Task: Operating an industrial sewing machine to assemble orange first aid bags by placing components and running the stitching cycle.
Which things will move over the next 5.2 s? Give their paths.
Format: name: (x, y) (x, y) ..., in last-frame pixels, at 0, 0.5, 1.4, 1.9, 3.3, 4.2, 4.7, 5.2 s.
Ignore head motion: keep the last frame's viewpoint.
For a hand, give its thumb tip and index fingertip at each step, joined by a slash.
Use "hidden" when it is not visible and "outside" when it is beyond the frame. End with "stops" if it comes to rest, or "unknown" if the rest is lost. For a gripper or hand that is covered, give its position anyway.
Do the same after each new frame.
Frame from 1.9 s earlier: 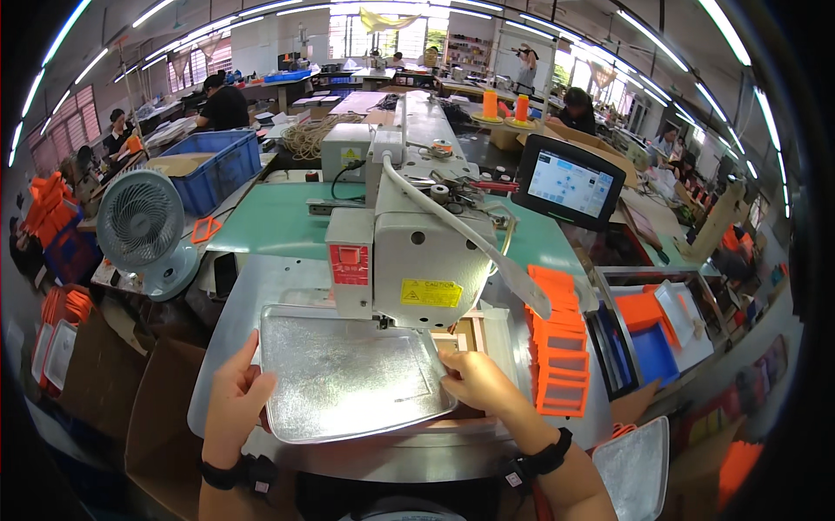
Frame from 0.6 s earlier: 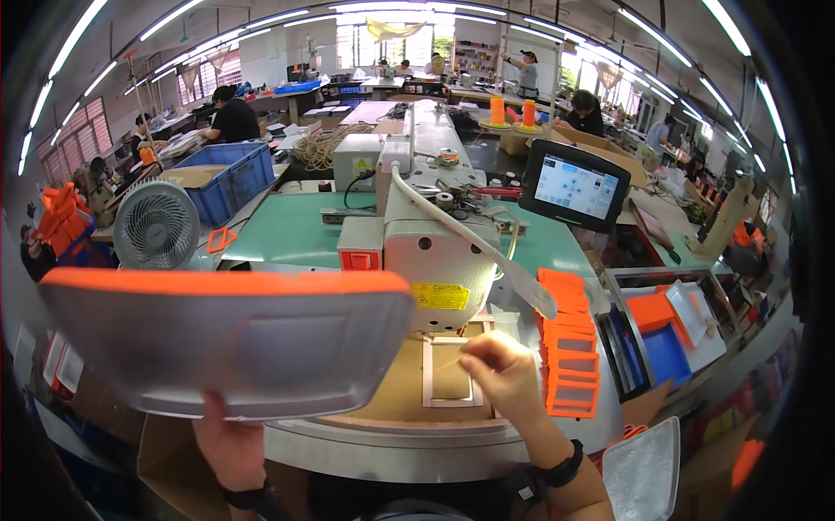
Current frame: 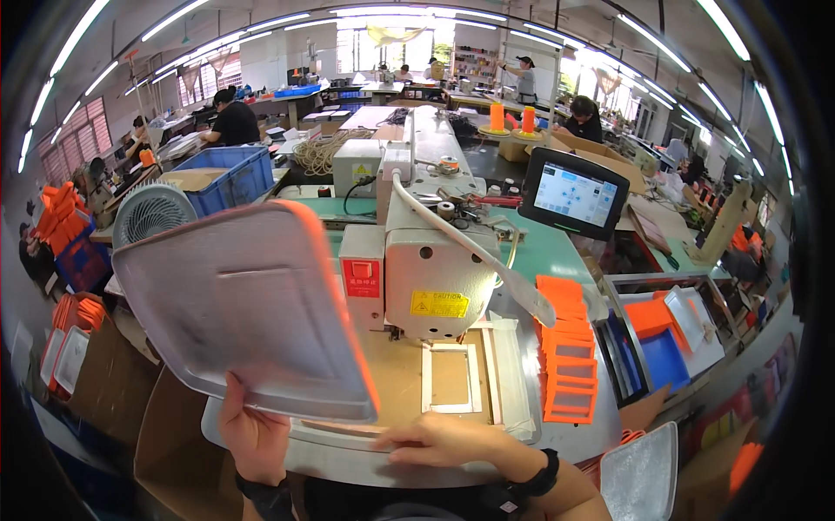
orange first aid case shell with silver lining: (248, 313) (288, 311) (230, 374) (215, 379) (243, 439) hidden hidden hidden
left hand: (223, 377)/(233, 355) (256, 371)/(267, 349) (267, 383)/(296, 357) (255, 386)/(281, 355) (211, 449)/(186, 453) (405, 433)/(423, 391) (323, 374)/(345, 338) (379, 445)/(405, 411)
right hand: (393, 458)/(386, 449) (468, 339)/(465, 351) outside outside (496, 420)/(495, 430) (518, 499)/(515, 492) (619, 509)/(629, 503) (570, 432)/(579, 405)

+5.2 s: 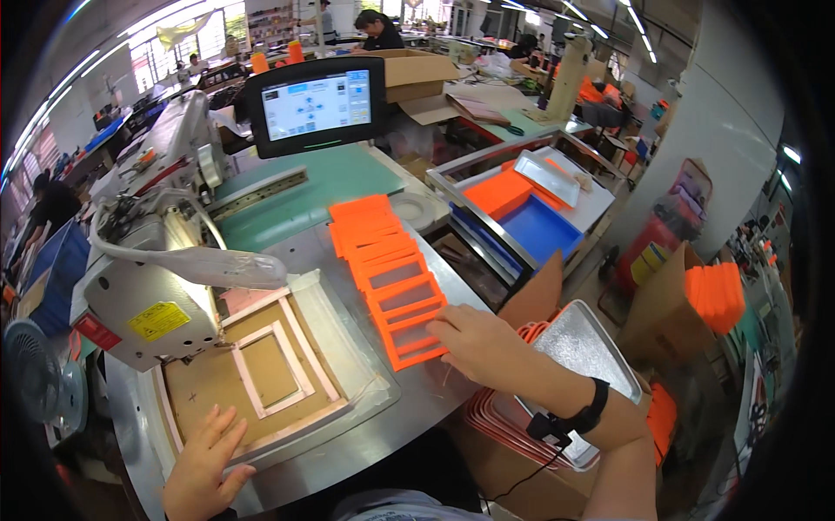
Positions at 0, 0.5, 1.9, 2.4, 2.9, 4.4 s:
orange frame with clear window: (417, 343) (425, 334) (282, 370) (275, 374) (271, 377) (268, 378)
left hand: (245, 470)/(244, 427) (241, 461)/(234, 415) (250, 418)/(263, 387) (273, 419)/(267, 373) (282, 425)/(269, 371) (264, 425)/(265, 385)
right hand: (448, 363)/(438, 332) (449, 349)/(450, 301) (281, 341)/(283, 333) (287, 348)/(290, 345) (296, 346)/(294, 343) (284, 354)/(259, 345)

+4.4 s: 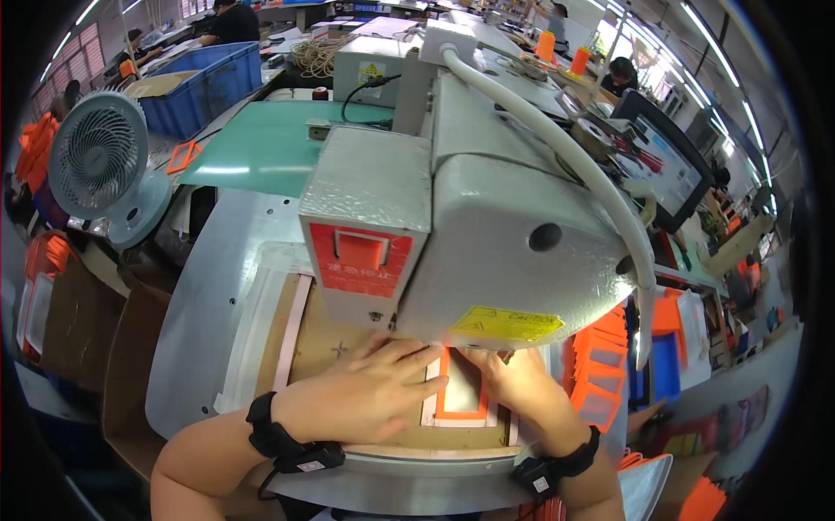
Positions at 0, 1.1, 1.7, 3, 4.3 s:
orange first aid case shell with silver lining: (643, 487) (643, 487) (618, 507) outside (410, 386)
orange frame with clear window: (462, 386) (466, 378) (471, 379) (489, 449) hidden
left hand: (402, 417)/(439, 383) (394, 419)/(446, 408) (382, 405)/(424, 400) (283, 515)/outside (310, 425)/(328, 416)
right hand: (471, 358)/(453, 334) (489, 373)/(482, 352) outside (604, 502)/(636, 458) (515, 412)/(505, 393)

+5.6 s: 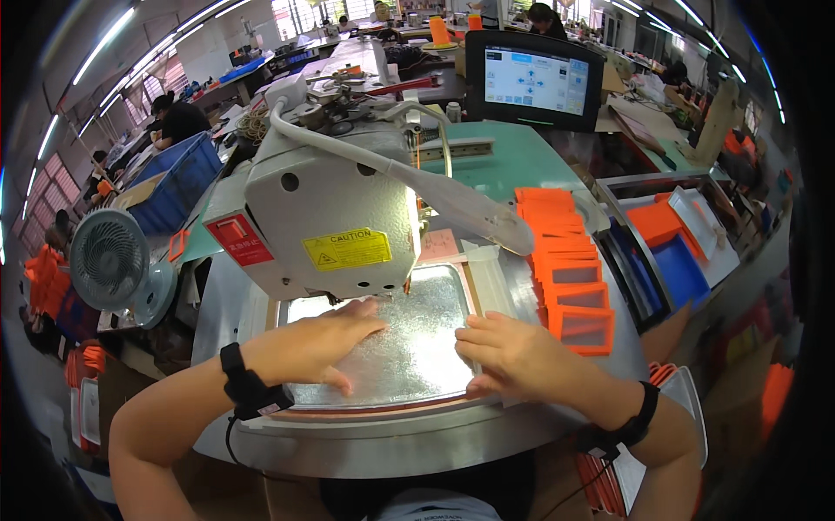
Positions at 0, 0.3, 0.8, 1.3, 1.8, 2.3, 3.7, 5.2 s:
orange first aid case shell with silver lining: (385, 341) (387, 333) (396, 333) (389, 334) (390, 337) (384, 341) (377, 346) (347, 308)
left hand: (350, 394)/(383, 324) (375, 404)/(396, 345) (368, 406)/(381, 346) (372, 405)/(391, 347) (370, 403)/(389, 345) (381, 408)/(402, 344) (381, 422)/(410, 357) (337, 370)/(363, 313)
right hand: (476, 394)/(464, 351) (469, 389)/(463, 350) (462, 317)/(463, 304) (474, 369)/(474, 324) (486, 372)/(452, 331) (489, 376)/(470, 289) (489, 384)/(470, 292) (428, 342)/(420, 286)

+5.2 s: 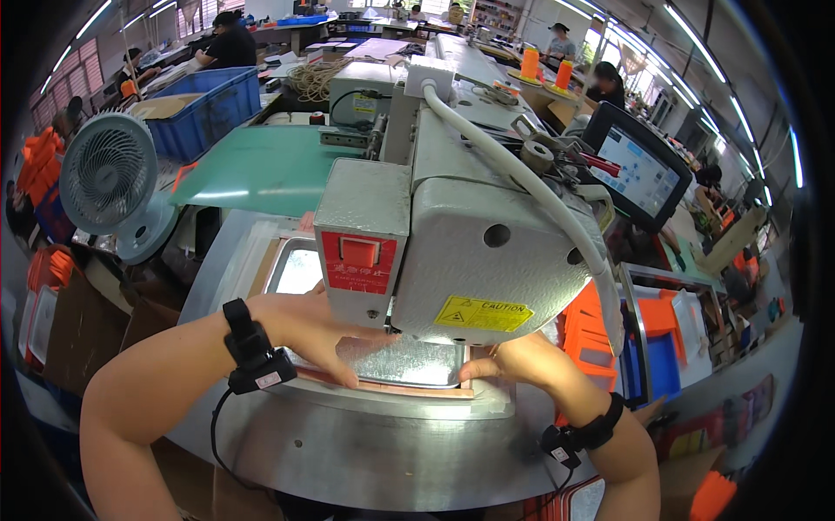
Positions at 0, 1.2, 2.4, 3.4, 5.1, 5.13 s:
orange first aid case shell with silver lining: (378, 326) (413, 337) (370, 360) (150, 380) (146, 357) (141, 365)
left hand: (352, 389)/(391, 335) (404, 372)/(404, 326) (258, 345)/(264, 304) (153, 429)/(162, 396) (185, 376)/(223, 344) (187, 379)/(227, 346)
right hand: (456, 385)/(458, 324) (492, 362)/(484, 301) (465, 383)/(475, 362) (388, 414)/(377, 394) (457, 378)/(449, 369) (457, 379)/(449, 371)

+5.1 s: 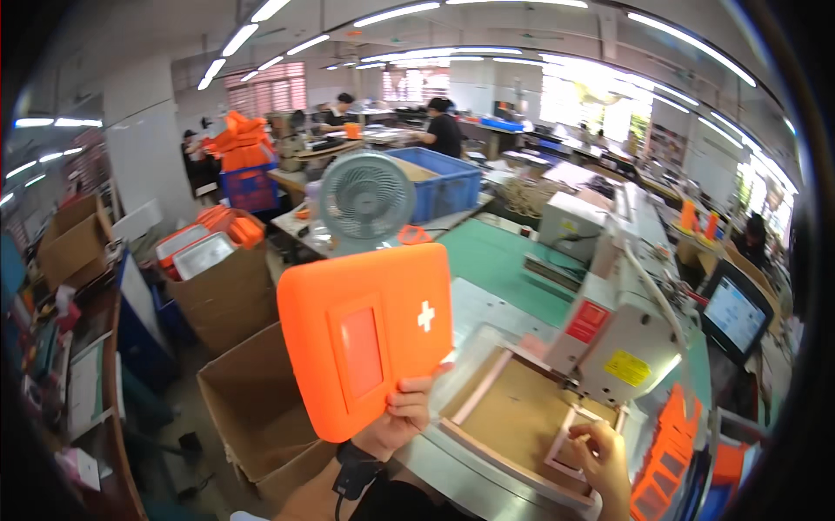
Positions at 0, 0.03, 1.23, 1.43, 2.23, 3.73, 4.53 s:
orange first aid case shell with silver lining: (369, 336) (361, 339) (229, 322) (245, 381) hidden hidden hidden
orange frame with clear window: (651, 499) (651, 499) (651, 499) (651, 499) (651, 499) (642, 473) (578, 454)
left hand: (397, 363)/(438, 356) (398, 365)/(442, 358) (218, 354)/(216, 348) (225, 384)/(199, 368) (358, 379)/(372, 356) (524, 456)/(550, 437) (522, 459)/(555, 439)
right hand: (575, 443)/(573, 435) (575, 445)/(572, 437) (559, 457)/(556, 450) (562, 457)/(558, 449) (470, 503)/(472, 469) (657, 470)/(661, 461) (596, 428)/(592, 415)

